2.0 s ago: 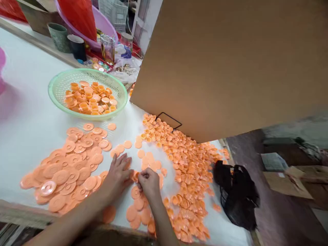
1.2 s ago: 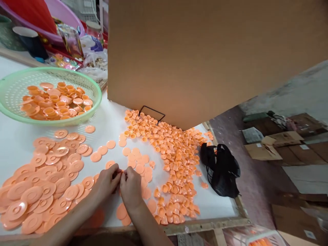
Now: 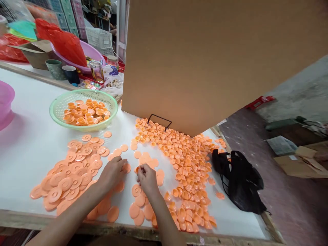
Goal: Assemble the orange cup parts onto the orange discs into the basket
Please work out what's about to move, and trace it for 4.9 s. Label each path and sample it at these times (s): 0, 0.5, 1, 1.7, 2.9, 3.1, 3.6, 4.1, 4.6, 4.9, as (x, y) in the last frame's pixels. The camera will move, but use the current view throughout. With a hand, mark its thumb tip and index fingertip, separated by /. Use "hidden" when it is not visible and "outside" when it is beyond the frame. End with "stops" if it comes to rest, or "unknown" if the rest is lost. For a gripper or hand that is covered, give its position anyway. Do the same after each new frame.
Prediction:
orange cup part: (137, 169) (128, 167) (128, 165) hidden hidden hidden hidden hidden hidden hidden
orange cup part: hidden hidden hidden (163, 154) (133, 172) (134, 172) (133, 175) (132, 174) (129, 179) (130, 180)
orange disc: hidden hidden hidden hidden (131, 174) (131, 176) (131, 178) (131, 176) (129, 183) (130, 177)
left hand: (123, 167)/(126, 165) (126, 169)/(127, 173) (128, 167)/(127, 169) (123, 160)/(125, 156) (128, 167)/(132, 167) (128, 169)/(131, 169) (133, 171)/(132, 175) (133, 169)/(132, 170) (126, 179)/(130, 176) (129, 184)/(133, 178)
right hand: (139, 168)/(138, 172) (132, 167)/(131, 170) (131, 166)/(129, 171) (162, 156)/(162, 155) (135, 174)/(131, 176) (136, 174)/(133, 174) (135, 178)/(130, 181) (136, 178)/(131, 178) (138, 192)/(130, 182) (133, 183)/(134, 175)

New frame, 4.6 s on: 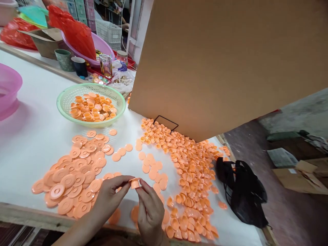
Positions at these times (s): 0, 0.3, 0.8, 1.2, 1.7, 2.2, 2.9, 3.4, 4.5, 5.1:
orange cup part: (135, 182) (136, 184) (136, 193) (105, 121) hidden hidden hidden hidden hidden hidden
orange disc: (135, 187) (136, 181) (136, 190) (104, 123) hidden hidden hidden hidden hidden hidden
orange cup part: hidden hidden hidden hidden (157, 145) (157, 150) (136, 177) (135, 174) hidden hidden
orange disc: hidden hidden hidden (122, 186) (127, 186) (134, 179) (133, 180) (134, 177) hidden hidden
orange cup part: hidden hidden hidden hidden hidden hidden hidden hidden (151, 178) (135, 178)
left hand: (132, 183)/(136, 179) (135, 188)/(140, 182) (138, 196)/(141, 190) (105, 122)/(103, 121) (125, 185)/(128, 186) (126, 182)/(129, 176) (132, 177)/(136, 177) (132, 175)/(129, 181) (128, 183)/(131, 182) (133, 181)/(134, 183)
right hand: (144, 197)/(137, 187) (140, 188)/(141, 179) (142, 193)/(137, 188) (147, 159)/(146, 152) (158, 146)/(158, 145) (157, 149)/(156, 149) (138, 177)/(139, 180) (137, 178)/(135, 180) (152, 175)/(153, 174) (138, 178)/(139, 181)

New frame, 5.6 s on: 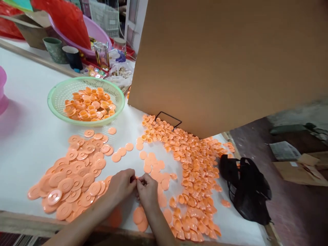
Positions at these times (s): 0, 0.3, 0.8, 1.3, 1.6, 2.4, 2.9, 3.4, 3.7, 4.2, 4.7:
orange cup part: (136, 178) (83, 105) hidden hidden hidden hidden hidden hidden hidden hidden hidden
orange disc: (135, 181) (81, 107) hidden hidden hidden hidden hidden hidden hidden hidden hidden
orange cup part: hidden hidden (172, 163) (140, 179) (138, 176) hidden hidden hidden hidden hidden hidden
orange disc: hidden (110, 182) (124, 181) (137, 178) (136, 179) hidden hidden hidden hidden hidden hidden
orange cup part: hidden hidden hidden hidden hidden hidden (172, 177) (151, 183) (142, 182) (140, 179) (136, 177)
orange disc: hidden hidden hidden hidden hidden (112, 177) (115, 182) (141, 184) (140, 185) (139, 183) (135, 180)
left hand: (133, 181)/(132, 185) (84, 108)/(81, 108) (121, 182)/(124, 183) (135, 180)/(135, 182) (134, 177)/(137, 177) (119, 147)/(118, 150) (113, 182)/(114, 181) (133, 182)/(134, 181) (139, 183)/(138, 186) (139, 178)/(140, 181) (133, 171)/(135, 174)
right hand: (136, 179)/(136, 183) (176, 158)/(175, 158) (173, 162)/(171, 163) (143, 178)/(142, 182) (142, 177)/(142, 180) (165, 174)/(162, 169) (174, 175)/(172, 172) (152, 182)/(150, 180) (146, 182)/(146, 184) (143, 181)/(143, 183) (145, 183)/(143, 179)

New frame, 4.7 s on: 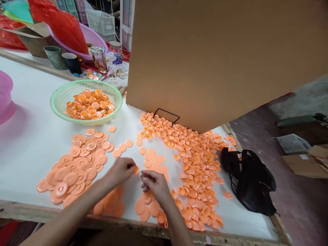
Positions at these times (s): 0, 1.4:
left hand: (132, 164)/(134, 167) (128, 180)/(131, 170)
right hand: (145, 175)/(143, 172) (159, 172)/(158, 170)

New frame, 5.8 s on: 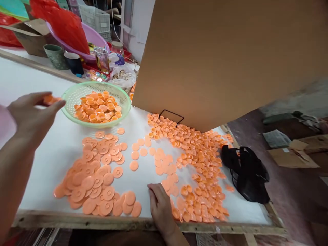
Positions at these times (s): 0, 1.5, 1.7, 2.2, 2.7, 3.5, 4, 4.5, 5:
green plastic basket: (96, 104) (96, 104) (96, 104) (96, 104) (96, 104) (96, 104) (96, 104) (96, 104) (74, 113)
orange cup part: hidden hidden hidden (169, 151) (159, 153) (148, 166) (149, 166) hidden hidden
orange disc: hidden (153, 180) (153, 180) (153, 180) (153, 180) (147, 170) (148, 169) hidden hidden
left hand: (65, 101)/(48, 94) (136, 189)/(143, 176) (128, 185)/(133, 176) (138, 178)/(145, 172) (150, 169)/(154, 165) (145, 168)/(148, 167) (146, 168)/(149, 170) (95, 121)/(90, 117) unknown
right hand: (152, 191)/(147, 188) (156, 163)/(153, 163) (150, 159)/(148, 154) (168, 150)/(165, 149) (161, 151)/(159, 151) (151, 166)/(152, 170) (150, 166)/(150, 170) (165, 181)/(163, 179) (172, 166)/(168, 167)

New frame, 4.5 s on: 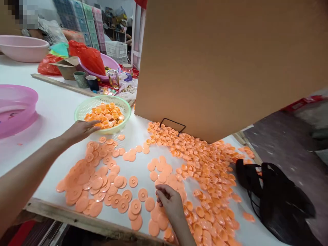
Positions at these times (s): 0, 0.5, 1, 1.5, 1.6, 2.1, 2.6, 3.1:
green plastic basket: (102, 114) (85, 120) (67, 126) stops
orange cup part: hidden hidden (184, 171) (150, 186) (148, 184) (147, 180) hidden hidden
orange disc: (142, 195) (142, 195) (148, 185) (146, 185) (146, 185) (146, 182) hidden hidden
orange cup part: hidden hidden hidden hidden hidden hidden (186, 177) (164, 177)
orange disc: (133, 182) (133, 182) (133, 182) (133, 182) (133, 182) (133, 182) (133, 182) (142, 180)
right hand: (156, 188)/(156, 187) (167, 175)/(164, 175) (179, 168)/(179, 168) (152, 183)/(152, 186) (150, 183)/(150, 187) (149, 183)/(149, 186) (186, 175)/(185, 173) (165, 177)/(165, 174)

